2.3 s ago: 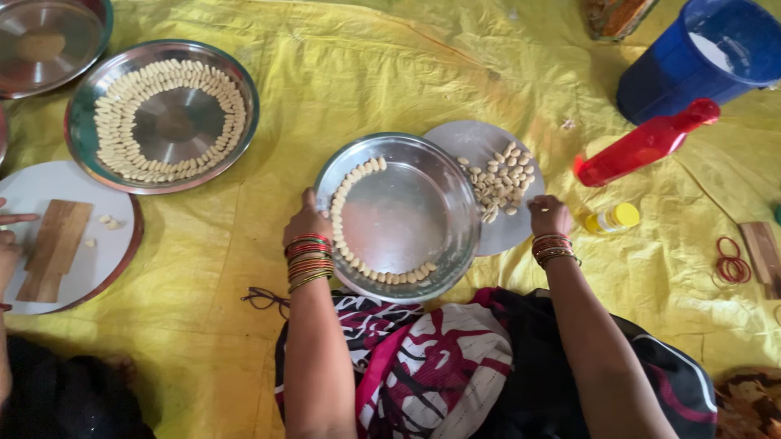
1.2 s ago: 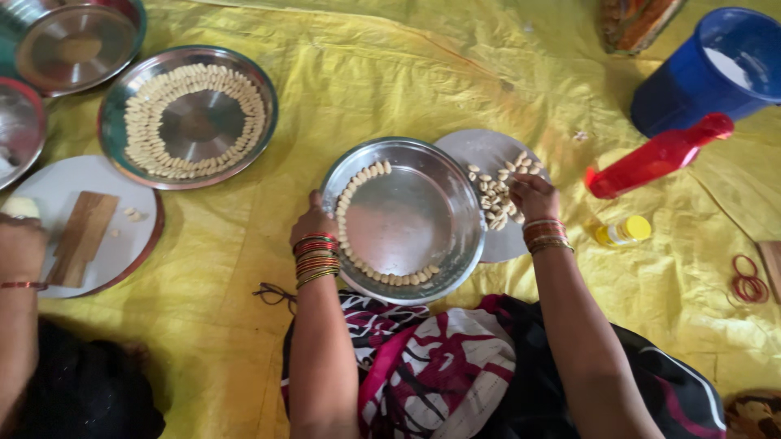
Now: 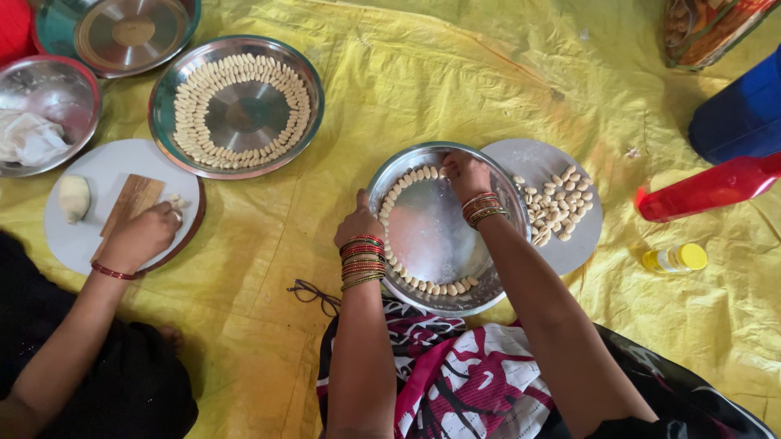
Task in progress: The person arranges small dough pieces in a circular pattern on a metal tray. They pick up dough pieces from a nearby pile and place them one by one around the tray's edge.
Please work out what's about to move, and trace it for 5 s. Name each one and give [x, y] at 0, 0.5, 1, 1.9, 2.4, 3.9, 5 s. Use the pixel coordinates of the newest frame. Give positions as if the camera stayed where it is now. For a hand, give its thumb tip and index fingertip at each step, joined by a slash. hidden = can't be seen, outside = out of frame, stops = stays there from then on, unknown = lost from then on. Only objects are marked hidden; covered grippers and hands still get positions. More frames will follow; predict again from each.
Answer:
small oval dough piece: hidden hidden hidden [459, 180] [451, 173] [444, 171] [444, 171]
small oval dough piece: hidden hidden hidden hidden hidden [566, 231] [451, 172]
right hand: [451, 166]/[448, 162] [491, 172]/[487, 164] [571, 222]/[579, 222] [462, 179]/[459, 171] [456, 172]/[455, 166] [558, 235]/[569, 229] [457, 172]/[451, 169]

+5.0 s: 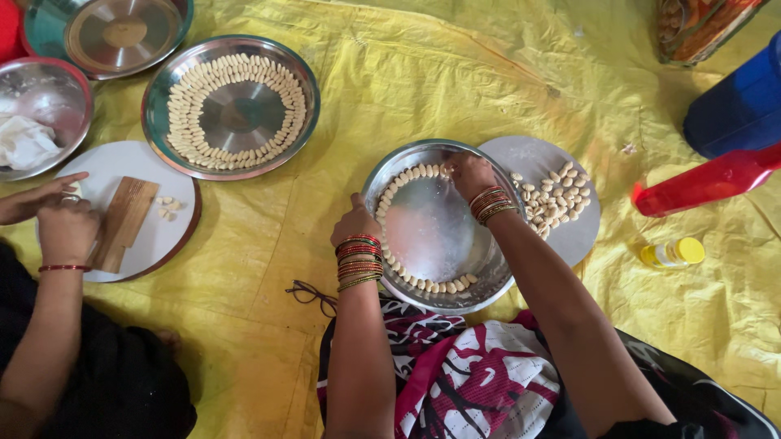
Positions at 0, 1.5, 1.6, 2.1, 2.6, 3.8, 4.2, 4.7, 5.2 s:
small oval dough piece: hidden hidden [530, 157] [457, 178] [455, 173] stops
small oval dough piece: hidden hidden hidden hidden hidden [516, 181] [516, 152] [462, 177] [459, 177]
right hand: [455, 171]/[449, 168] [527, 170]/[527, 164] [533, 159]/[533, 155] [463, 170]/[459, 169] [462, 160]/[456, 157] [517, 189]/[515, 178] [515, 157]/[514, 148] [466, 176]/[461, 172] [464, 175]/[459, 172]

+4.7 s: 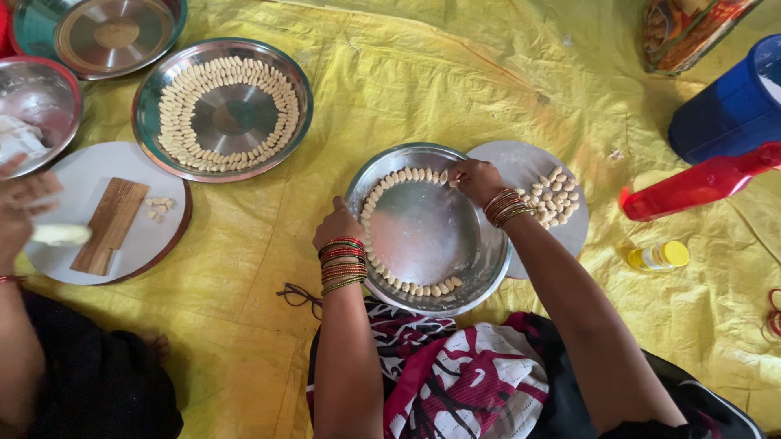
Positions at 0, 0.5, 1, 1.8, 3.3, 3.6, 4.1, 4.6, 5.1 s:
small oval dough piece: hidden hidden hidden [522, 187] [464, 181] [461, 188] [457, 183] [457, 184] [449, 182]
right hand: [457, 181]/[452, 177] [455, 180]/[450, 176] [452, 175]/[449, 173] [522, 190]/[521, 186] [467, 180]/[465, 175] [465, 193]/[462, 185] [463, 183]/[455, 180] [465, 178]/[461, 176] [515, 163]/[512, 160]

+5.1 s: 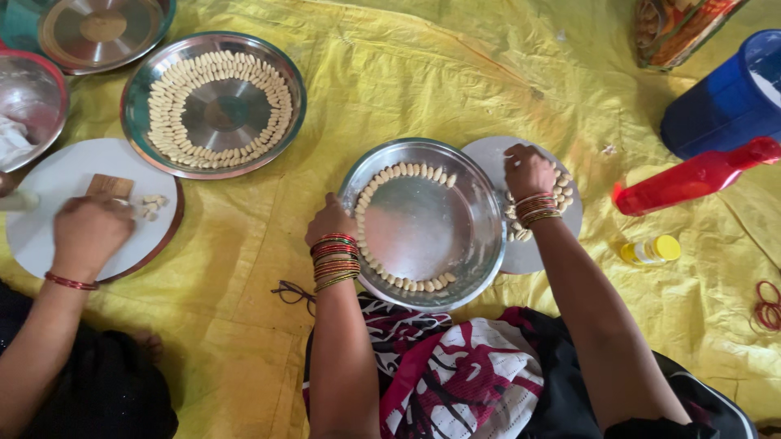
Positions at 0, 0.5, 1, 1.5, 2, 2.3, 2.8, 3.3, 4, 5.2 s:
small oval dough piece: hidden hidden [512, 186] [452, 193] [466, 213] [461, 215] [457, 198] [452, 185] stops
left hand: [354, 213]/[333, 203] [335, 212]/[319, 199] [336, 212]/[321, 201] [338, 214]/[323, 201] stops
right hand: [510, 160]/[507, 156] [508, 197]/[511, 188] [508, 191]/[508, 178] [479, 173]/[474, 169] [468, 213]/[459, 206] [467, 223]/[461, 217] [458, 197]/[459, 194] [450, 182]/[452, 179] [500, 173]/[498, 169] [527, 172]/[524, 161]

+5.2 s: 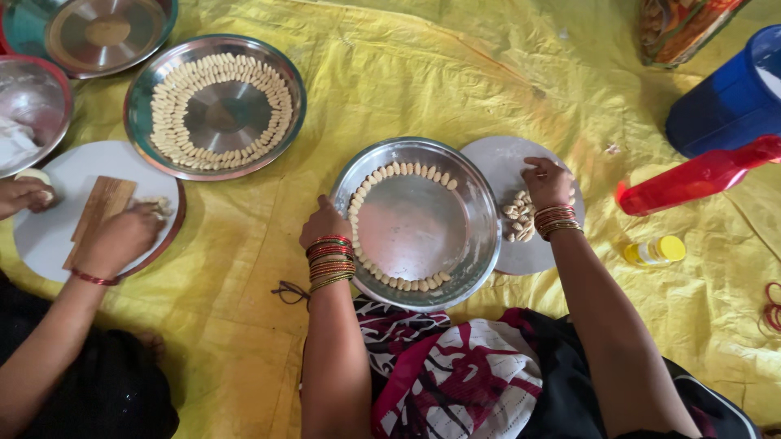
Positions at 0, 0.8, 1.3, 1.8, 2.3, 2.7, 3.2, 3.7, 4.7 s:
right hand: [526, 172]/[523, 161] [459, 187]/[459, 186] [464, 187]/[461, 180] [465, 190]/[458, 185] [462, 189]/[455, 177] [463, 195]/[450, 188] [466, 189]/[459, 173] [466, 187]/[461, 174] [533, 179]/[532, 170]

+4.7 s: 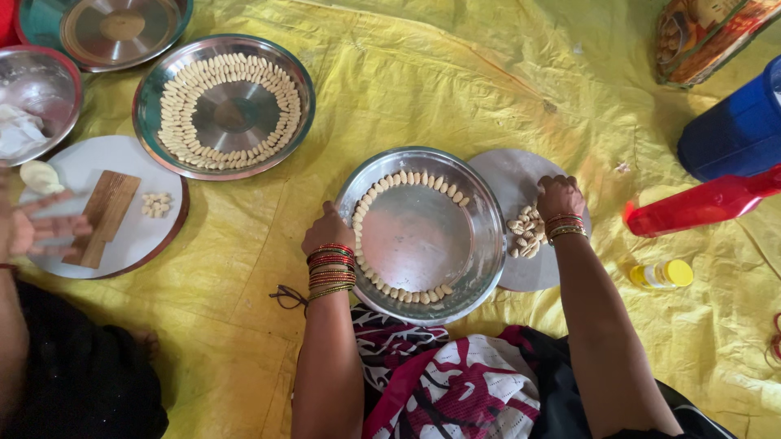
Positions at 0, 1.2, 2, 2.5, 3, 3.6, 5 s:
small oval dough piece: hidden [491, 198] [455, 204] [455, 203] [454, 204] [456, 205] [460, 208]
right hand: [541, 193]/[540, 185] [489, 200]/[483, 189] [459, 206]/[455, 198] [456, 202]/[456, 200] [463, 198]/[457, 199] [458, 209]/[455, 205] [478, 206]/[468, 201]

